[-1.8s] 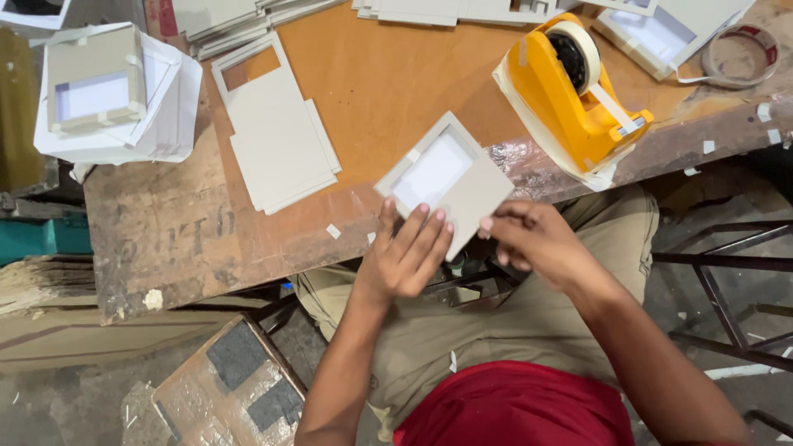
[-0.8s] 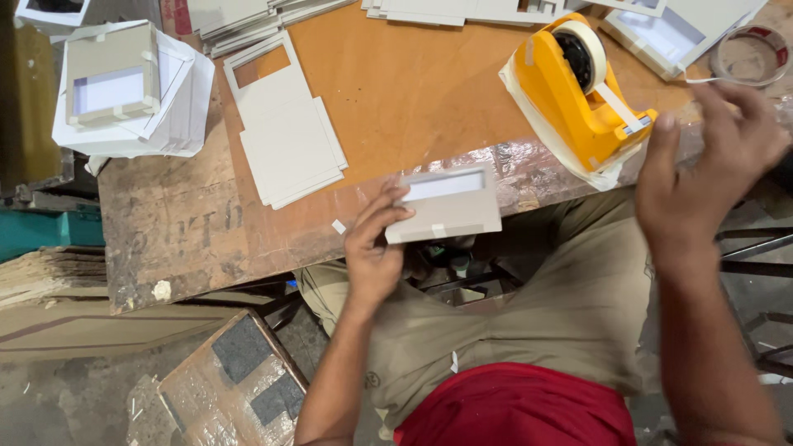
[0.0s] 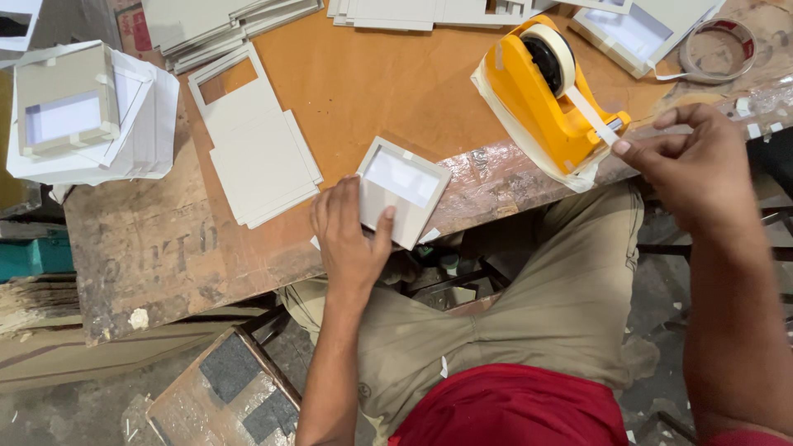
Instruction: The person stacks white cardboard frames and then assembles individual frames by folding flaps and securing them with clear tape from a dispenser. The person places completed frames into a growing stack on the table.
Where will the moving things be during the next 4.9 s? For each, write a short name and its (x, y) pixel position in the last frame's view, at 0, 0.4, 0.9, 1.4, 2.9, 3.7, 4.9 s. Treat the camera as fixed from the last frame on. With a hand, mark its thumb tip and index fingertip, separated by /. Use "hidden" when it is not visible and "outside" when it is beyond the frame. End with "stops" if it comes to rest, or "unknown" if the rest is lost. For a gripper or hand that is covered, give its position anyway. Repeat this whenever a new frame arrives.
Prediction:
folded cardboard window box: (401, 191) (398, 191) (412, 192) (413, 191) (478, 272) (469, 211) (317, 208)
small piece of tape: (608, 136) (529, 214) (440, 225) (438, 222) hidden hidden hidden
left hand: (394, 208)/(354, 175) (426, 231)/(374, 163) (429, 238)/(383, 174) (429, 241)/(384, 177) (467, 352)/(437, 244) (421, 259)/(404, 220) (301, 266)/(274, 255)
right hand: (635, 140)/(665, 127) (542, 218)/(556, 196) (440, 224)/(458, 206) (441, 224)/(458, 209) (479, 254)/(482, 234) (504, 236)/(496, 213) (475, 258)/(481, 246)

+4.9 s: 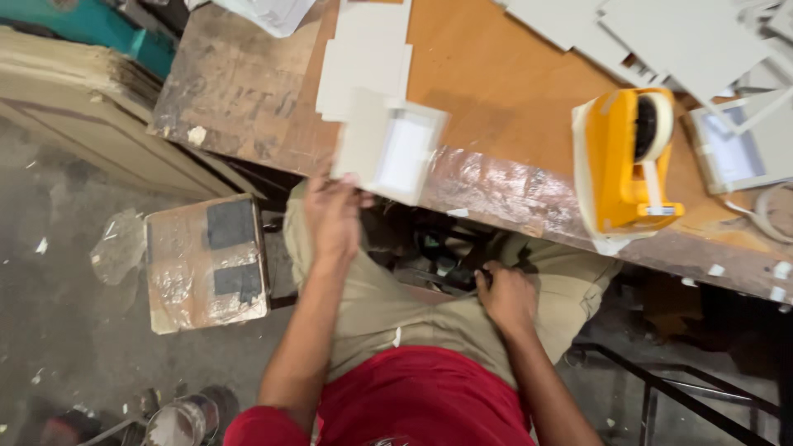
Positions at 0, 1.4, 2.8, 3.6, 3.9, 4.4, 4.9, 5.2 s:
folded cardboard window box: (388, 146) (234, 81) stops
flat white cardboard frame blank: (365, 52) (359, 37) (433, 161) (437, 164) (436, 164) (435, 160) (451, 116) (451, 104)
small piece of tape: hidden hidden hidden hidden (661, 168) (614, 181) (565, 195) (547, 164)
left hand: (349, 179)/(333, 156) (378, 72)/(313, 12) (484, 119)/(483, 111) (489, 124)/(484, 118) (488, 123)/(482, 118) (490, 126)/(489, 111) (502, 146)/(506, 141) (504, 144)/(504, 142)
right hand: (478, 276)/(488, 270) (479, 285)/(491, 284) (512, 156)/(518, 148) (654, 185)/(666, 180) (665, 184)/(673, 186) (682, 261)/(711, 261) (574, 207)/(586, 179) (558, 170)/(572, 133)

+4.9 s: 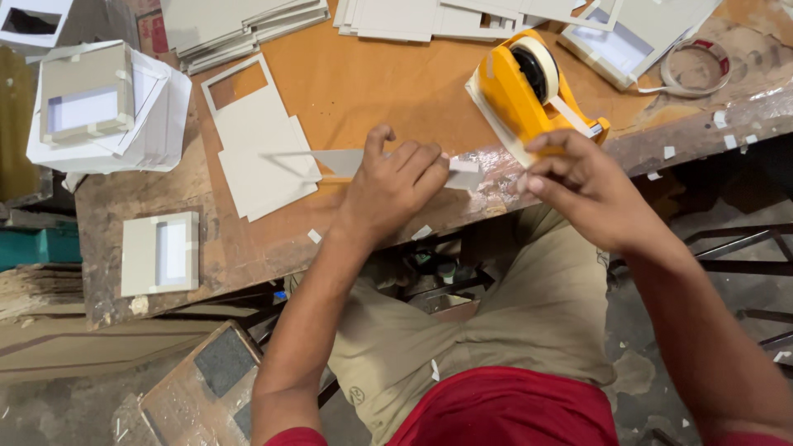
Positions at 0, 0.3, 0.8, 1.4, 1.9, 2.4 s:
flat white cardboard frame blank: (378, 167) (371, 155) (370, 153) (371, 161) (416, 216) (420, 224)
small piece of tape: (520, 177) (488, 160) (476, 160) hidden hidden hidden
left hand: (439, 167)/(441, 162) (440, 164)/(440, 164) (444, 165)/(440, 172) (445, 162)/(442, 164) (419, 143)/(414, 145) (426, 144)/(429, 137)
right hand: (536, 184)/(530, 153) (501, 160)/(493, 122) (488, 164)/(485, 123) (489, 139)/(521, 86) (454, 143)/(456, 132) (443, 149)/(440, 139)

